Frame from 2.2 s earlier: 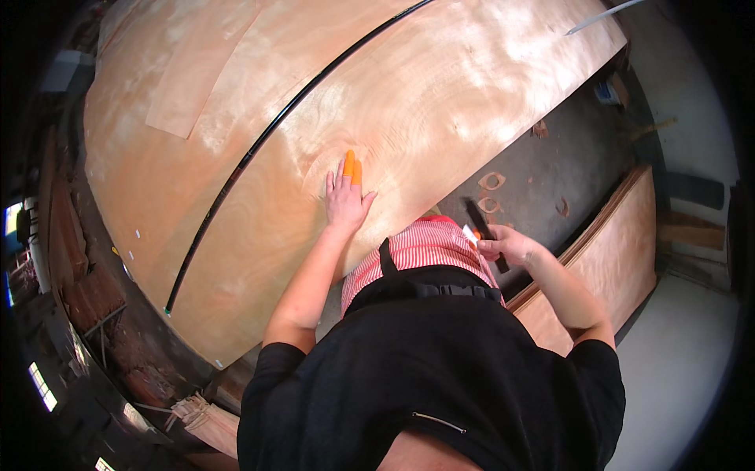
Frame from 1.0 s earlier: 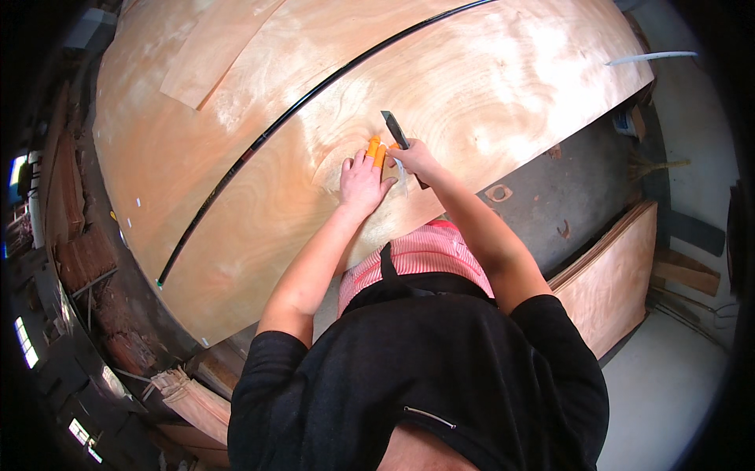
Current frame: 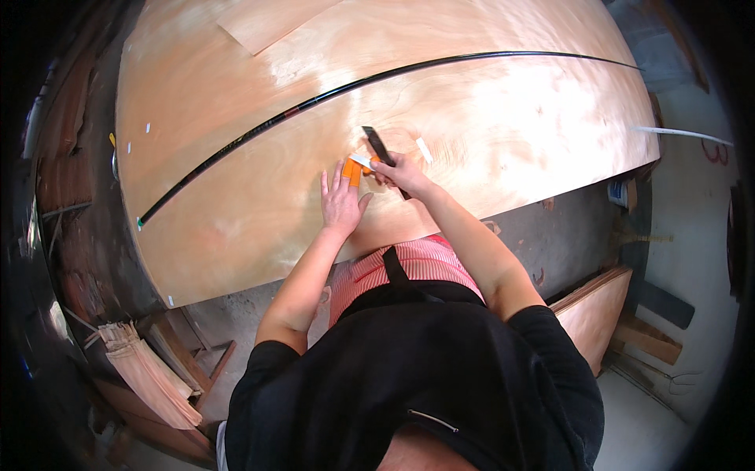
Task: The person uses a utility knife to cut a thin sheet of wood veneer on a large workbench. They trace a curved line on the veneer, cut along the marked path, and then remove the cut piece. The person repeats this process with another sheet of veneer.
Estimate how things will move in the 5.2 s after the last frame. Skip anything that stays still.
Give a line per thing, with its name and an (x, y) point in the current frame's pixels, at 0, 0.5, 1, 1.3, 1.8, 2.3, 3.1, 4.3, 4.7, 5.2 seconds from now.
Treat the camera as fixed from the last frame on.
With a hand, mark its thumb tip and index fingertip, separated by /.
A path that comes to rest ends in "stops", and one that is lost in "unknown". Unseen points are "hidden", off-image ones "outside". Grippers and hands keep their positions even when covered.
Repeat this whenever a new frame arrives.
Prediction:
black utility knife: (385, 157) (378, 162) (422, 131) (398, 130) (399, 126) (408, 163) (432, 237) (336, 198) (262, 73) (196, 227)
long black tapered rod: (342, 89) (342, 89) (342, 89) (342, 89) (342, 89) (342, 89) (342, 89) (346, 128) (319, 106) (267, 78)
small veneer piece with leaf-shaped hole: (274, 16) (274, 16) (274, 16) (274, 16) (274, 16) (274, 16) (274, 16) (274, 16) (274, 16) (177, 152)
white tape strip: (362, 160) (362, 168) (406, 138) (389, 139) (401, 135) (403, 180) (393, 175) stops
left hand: (369, 196)/(356, 170) (369, 198)/(353, 167) (369, 188)/(355, 163) (382, 165)/(374, 143) (382, 154)/(382, 140) (403, 202)/(398, 181) (305, 190)/(277, 172) (217, 260)/(211, 250) (181, 235)/(176, 223) (157, 192)/(171, 181)
right hand: (373, 165)/(373, 170) (369, 172)/(373, 178) (412, 137)/(411, 134) (396, 140)/(399, 133) (407, 135)/(415, 128) (411, 176)/(417, 170) (427, 242)/(430, 244) (325, 199)/(320, 202) (257, 66)/(254, 70) (190, 238)/(195, 237)

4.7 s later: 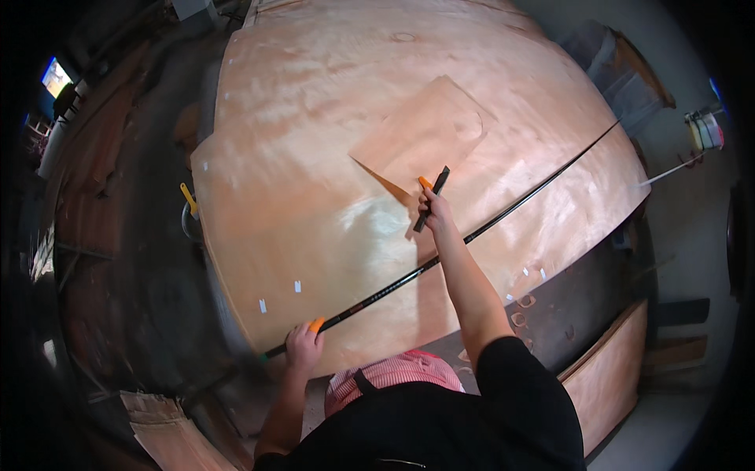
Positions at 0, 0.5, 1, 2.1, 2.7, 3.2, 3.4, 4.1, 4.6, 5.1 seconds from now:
black utility knife: (432, 198) (380, 331) (351, 427) (320, 280) (324, 244) (217, 267) (167, 270) (200, 187) (304, 372) (266, 376)
long black tapered rod: (472, 237) (425, 201) (425, 201) (425, 201) (419, 210) (302, 228) (218, 225) (255, 187) (227, 275) (224, 278)
large patched veneer sheet: (431, 224) (431, 224) (431, 224) (431, 224) (431, 224) (431, 224) (431, 224) (399, 215) (433, 249) (452, 259)
small veneer piece with leaf-shaped hole: (425, 135) (326, 249) (297, 348) (171, 440) (188, 438) hidden hidden hidden hidden hidden
left hand: (323, 334)/(319, 321) (315, 285)/(333, 278) (283, 397)/(298, 388) outside outside (124, 330)/(126, 326) (147, 272)/(154, 270) (178, 254)/(188, 247) (203, 297)/(204, 300) (220, 293)/(223, 293)
right hand: (428, 190)/(425, 193) (371, 340)/(369, 340) (348, 432)/(335, 427) (316, 291)/(312, 277) (321, 257)/(325, 245) (210, 267)/(213, 261) (166, 273)/(166, 267) (207, 185)/(210, 167) (310, 357)/(319, 353) (269, 362)/(275, 354)

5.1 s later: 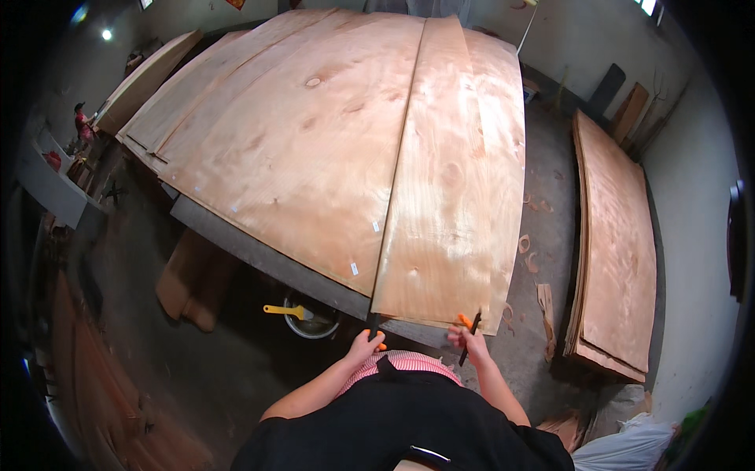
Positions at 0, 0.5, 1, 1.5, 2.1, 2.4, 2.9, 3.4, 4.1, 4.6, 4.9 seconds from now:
black utility knife: (471, 337) (426, 308) (492, 322) (581, 372) (632, 372) (645, 375) (659, 377) (662, 363) (654, 358) (646, 366) (643, 364)
long black tapered rod: (374, 321) (409, 334) (497, 359) (590, 390) (646, 372) (654, 379) (667, 386) (664, 374) (660, 369) (646, 375) (641, 374)
large patched veneer sheet: (454, 177) (464, 177) (485, 186) (565, 235) (606, 252) (620, 269) (643, 292) (643, 282) (638, 280) (609, 301) (607, 305)
left hand: (383, 335)/(381, 337) (395, 359)/(397, 345) (394, 349)/(393, 339) (493, 361)/(487, 357) (543, 318)/(534, 330) (555, 317)/(549, 329) (589, 337)/(589, 338) (611, 332)/(610, 335) (606, 338)/(606, 341) (589, 348)/(580, 352) (578, 344)/(575, 341)
right hand: (462, 326)/(456, 320) (413, 315)/(415, 310) (483, 314)/(482, 323) (577, 364)/(577, 360) (628, 367)/(629, 367) (641, 371)/(640, 371) (655, 376)/(654, 378) (659, 362)/(659, 362) (652, 359)/(653, 359) (644, 366)/(646, 365) (640, 365)/(643, 364)

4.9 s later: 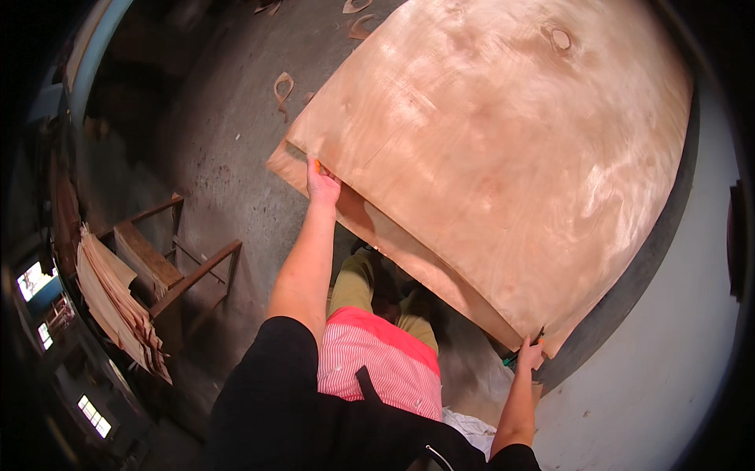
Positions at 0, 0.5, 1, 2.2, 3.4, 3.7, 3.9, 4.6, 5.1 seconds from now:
black utility knife: (537, 339) (547, 342) (547, 343) (524, 326) hidden hidden hidden hidden hidden
long black tapered rod: (511, 359) (521, 365) (521, 367) (497, 348) (500, 379) (516, 395) (596, 328) (630, 349) (637, 353)
large patched veneer sheet: (501, 141) (493, 144) (489, 145) (487, 192) (599, 233) (614, 238) (626, 254) (642, 244) (642, 244)
left hand: (308, 157)/(323, 154) (303, 152)/(309, 150) (291, 150)/(302, 147) (336, 176)/(335, 177) (436, 269)/(440, 239) (452, 270)/(458, 247) (462, 287)/(470, 265) (390, 256)/(389, 223) (409, 272)/(410, 241)
right hand: (528, 336)/(539, 339) (537, 342)/(543, 347) (538, 343)/(546, 347) (515, 326)/(528, 330) (474, 401)/(475, 406) (478, 430)/(479, 433) (485, 427)/(486, 430) (520, 420)/(522, 423) (511, 440)/(514, 444)

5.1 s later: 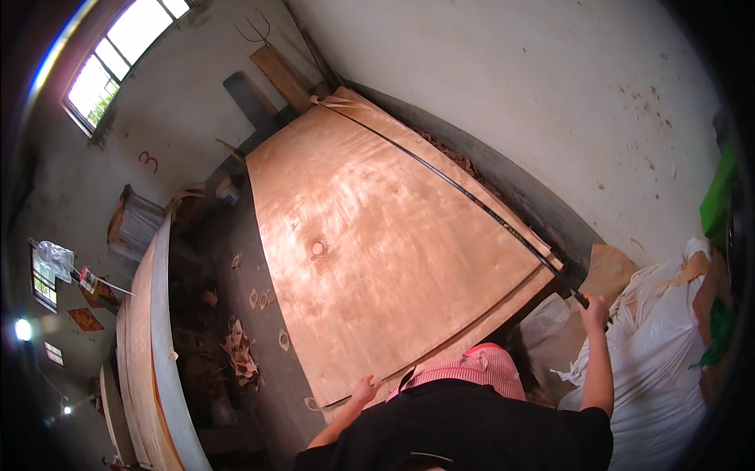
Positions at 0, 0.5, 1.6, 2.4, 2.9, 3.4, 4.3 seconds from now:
long black tapered rod: (472, 198) (452, 216) (438, 199) (433, 228) (433, 211) (444, 199) (377, 223)
right hand: (580, 306)/(587, 301) (554, 335)/(561, 331) (538, 317)/(546, 322) (551, 344)/(555, 351) (542, 319)/(550, 324) (538, 315)/(546, 322) (493, 306)/(500, 314)

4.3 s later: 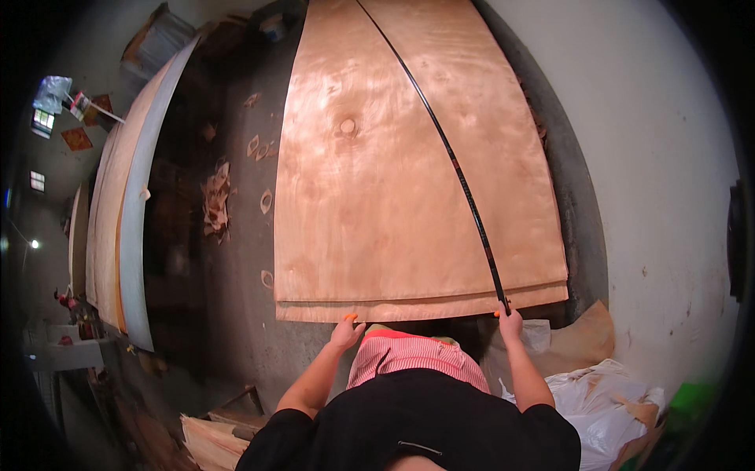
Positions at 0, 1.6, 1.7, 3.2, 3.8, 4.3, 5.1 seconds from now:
black utility knife: hidden (487, 207) (485, 205) (484, 221) (469, 268) (443, 298) (403, 308)
long black tapered rod: (452, 157) (418, 175) (418, 175) (418, 175) (376, 136) (344, 181) (262, 227)
small curled veneer scrap: hidden hidden hidden (353, 274) (320, 321) (311, 390) (257, 400)
left hand: (363, 324)/(354, 315) (344, 192)/(336, 180) (346, 186)/(338, 173) (353, 313)/(343, 291) (334, 348)/(322, 341) (306, 395)/(306, 392) (257, 409)/(256, 406)
right hand: (501, 305)/(501, 314) (491, 210)/(491, 198) (489, 207)/(489, 195) (484, 220)/(487, 210) (466, 272)/(472, 267) (435, 299)/(435, 303) (394, 318)/(402, 310)

